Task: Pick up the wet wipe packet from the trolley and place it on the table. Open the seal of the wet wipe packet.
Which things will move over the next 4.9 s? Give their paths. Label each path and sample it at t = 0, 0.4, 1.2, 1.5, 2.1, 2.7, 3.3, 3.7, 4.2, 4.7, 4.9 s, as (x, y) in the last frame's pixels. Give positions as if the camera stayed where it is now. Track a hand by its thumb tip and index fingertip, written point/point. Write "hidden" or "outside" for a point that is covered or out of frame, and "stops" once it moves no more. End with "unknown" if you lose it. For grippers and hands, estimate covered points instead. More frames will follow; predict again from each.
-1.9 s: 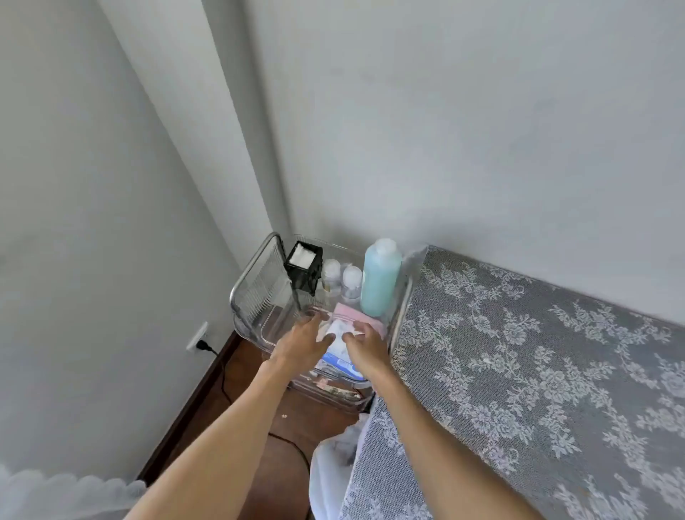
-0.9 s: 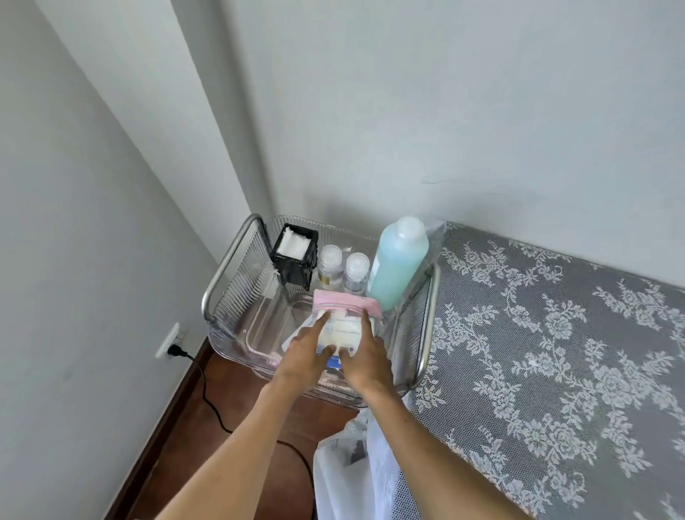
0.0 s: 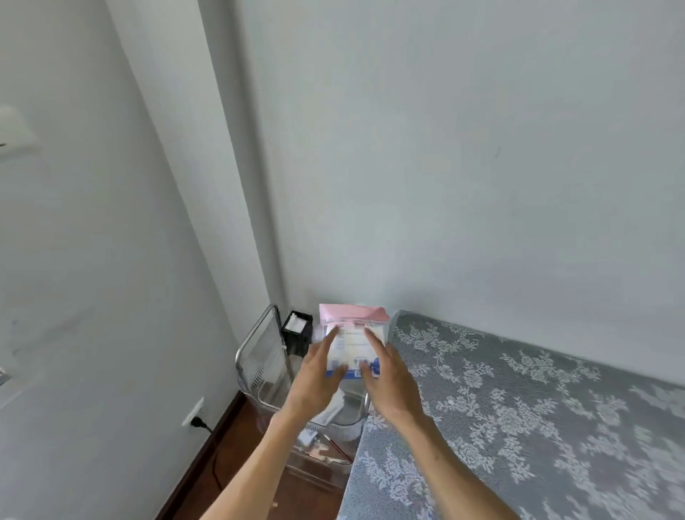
pink and white wet wipe packet: (353, 341) (496, 403) outside outside outside outside outside outside outside outside outside
left hand: (346, 364)/(337, 326) (484, 433)/(478, 382) outside/(576, 513) outside/(564, 505) (576, 504)/outside (575, 498)/outside outside outside outside outside outside
right hand: (362, 359)/(367, 327) (508, 430)/(516, 390) outside outside outside outside outside outside outside outside outside

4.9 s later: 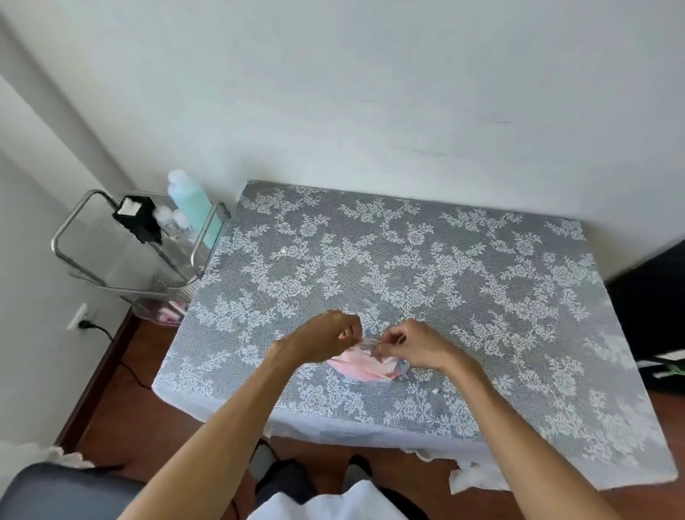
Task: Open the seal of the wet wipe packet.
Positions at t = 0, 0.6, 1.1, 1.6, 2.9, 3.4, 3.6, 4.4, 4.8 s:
pink and white wet wipe packet: (367, 362) (366, 360) (372, 353) (375, 352) (374, 351) (378, 346) (377, 343) (367, 347) (372, 345)
left hand: (356, 337)/(356, 337) (357, 341)/(356, 340) (356, 337)/(359, 329) (353, 324)/(350, 324) (351, 317)/(355, 307) (350, 322)/(355, 320) (356, 321)/(356, 316) (352, 310)/(355, 307) (357, 322)/(359, 321)
right hand: (380, 355)/(378, 347) (384, 353)/(384, 345) (392, 335)/(387, 328) (388, 336)/(384, 328) (373, 328)/(378, 326) (374, 319)/(378, 312) (368, 311)/(369, 297) (367, 309)/(365, 302) (376, 309)/(369, 293)

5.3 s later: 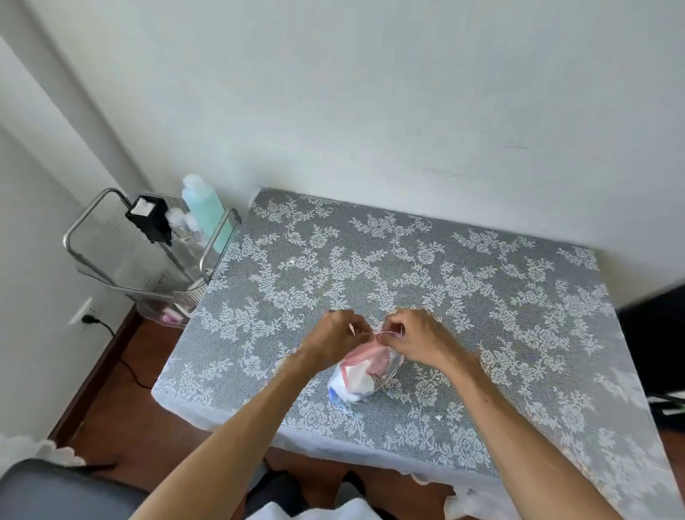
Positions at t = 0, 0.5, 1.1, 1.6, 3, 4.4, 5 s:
pink and white wet wipe packet: (364, 370) (369, 366) (368, 354) (364, 351) (371, 351) (368, 352) (364, 359)
left hand: (366, 334)/(366, 331) (361, 341)/(365, 337) (359, 331)/(361, 328) (351, 332)/(356, 326) (354, 319)/(352, 311) (353, 316)/(353, 311) (362, 321)/(363, 317)
right hand: (383, 340)/(385, 338) (381, 345)/(379, 333) (383, 336)/(379, 328) (380, 338)/(372, 325) (365, 326)/(372, 322) (363, 318)/(363, 312) (379, 318)/(375, 310)

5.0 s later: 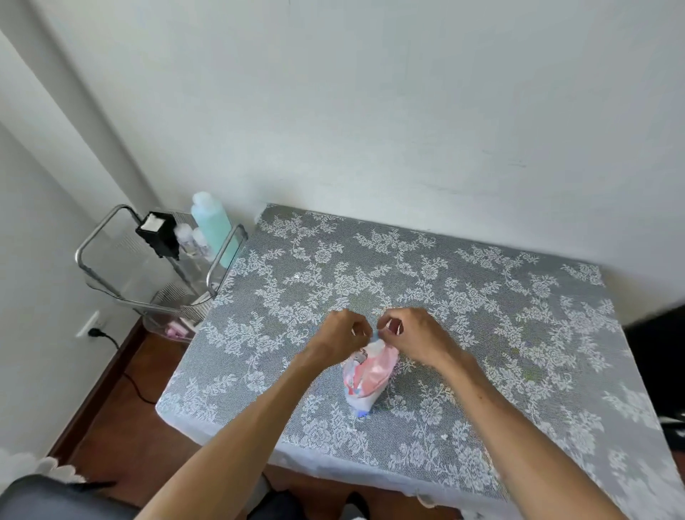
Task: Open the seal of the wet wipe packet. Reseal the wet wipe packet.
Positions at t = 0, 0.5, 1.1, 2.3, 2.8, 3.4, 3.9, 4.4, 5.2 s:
pink and white wet wipe packet: (368, 375) (371, 375) (369, 362) (378, 356) (372, 362) (376, 358) (378, 355) (368, 352) (377, 356)
left hand: (366, 337)/(367, 333) (348, 365)/(354, 359) (349, 338)/(351, 333) (340, 338)/(351, 332) (334, 346)/(340, 336) (353, 340)/(350, 333) (350, 337)/(348, 332) (344, 326)/(348, 319) (361, 345)/(363, 332)
right hand: (383, 334)/(379, 326) (396, 348)/(399, 340) (394, 349)/(391, 345) (415, 349)/(410, 344) (412, 357)/(409, 345) (408, 341)/(410, 339) (417, 346)/(417, 339) (408, 338)/(408, 333) (382, 333)/(380, 321)

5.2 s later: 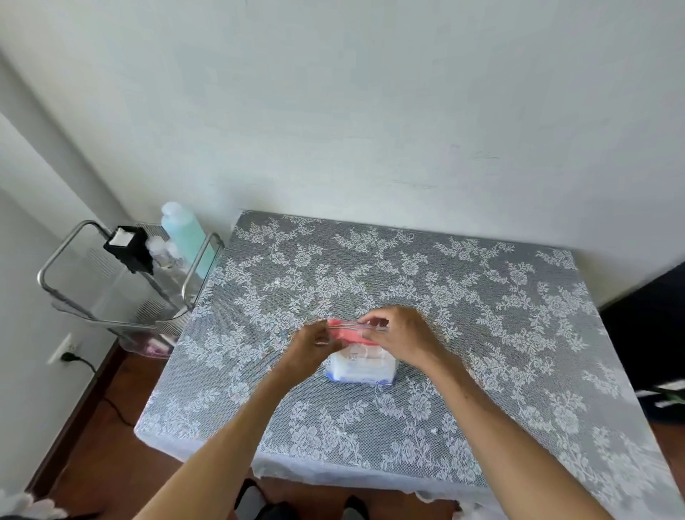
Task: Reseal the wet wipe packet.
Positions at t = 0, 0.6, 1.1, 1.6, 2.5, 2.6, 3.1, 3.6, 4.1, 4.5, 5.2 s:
pink and white wet wipe packet: (362, 356) (362, 356) (362, 356) (358, 346) (370, 349) (369, 349) (371, 343) (374, 350) (368, 348) stops
left hand: (345, 346)/(345, 333) (339, 332)/(344, 326) (326, 326)/(334, 315) (329, 321)/(331, 309) (393, 307)/(396, 307) (394, 308)/(397, 305) (365, 324)/(366, 306) (345, 323)/(351, 318) (339, 318)/(339, 315) (344, 322)/(346, 308) (354, 322)/(354, 320)
right hand: (364, 333)/(362, 320) (370, 329)/(365, 318) (390, 335)/(386, 324) (392, 339)/(391, 322) (387, 339)/(389, 333) (387, 338)/(390, 332) (399, 333)/(400, 333) (395, 330)/(399, 320) (399, 329)/(399, 323) (394, 328)/(394, 322) (390, 330)/(392, 321)

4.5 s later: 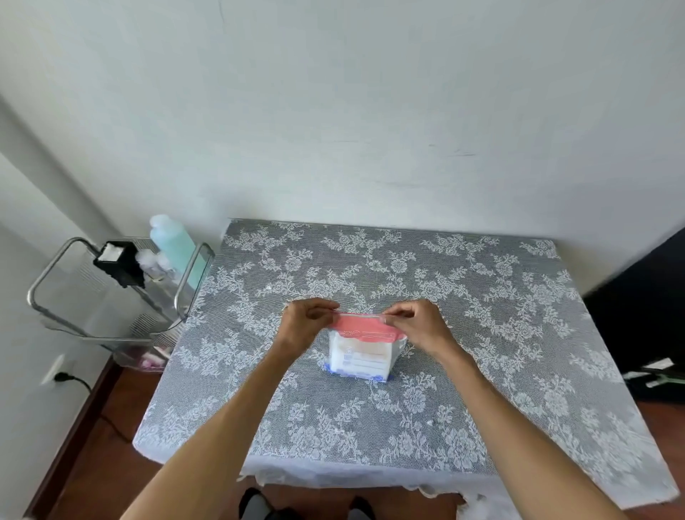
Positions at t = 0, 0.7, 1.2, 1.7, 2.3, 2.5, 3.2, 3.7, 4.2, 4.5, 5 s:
pink and white wet wipe packet: (363, 347) (360, 348) (356, 344) (358, 347) (360, 345) (358, 346) (349, 351) (347, 351) (340, 353) (336, 355) (339, 359)
left hand: (335, 322)/(337, 308) (345, 321)/(346, 319) (342, 322)/(346, 315) (338, 325)/(341, 322) (332, 321)/(335, 317) (330, 322)/(332, 318) (329, 324)/(327, 322) (324, 338)/(321, 332) (321, 342)/(319, 338) (316, 344)/(315, 341) (332, 345)/(331, 343)
right hand: (385, 324)/(384, 318) (380, 326)/(382, 318) (375, 323)/(378, 315) (373, 325)/(376, 320) (359, 323)/(360, 311) (343, 318)/(348, 311) (335, 329)/(347, 318) (347, 336)/(354, 323) (334, 339)/(342, 330) (326, 341)/(339, 333) (335, 345)/(344, 341)

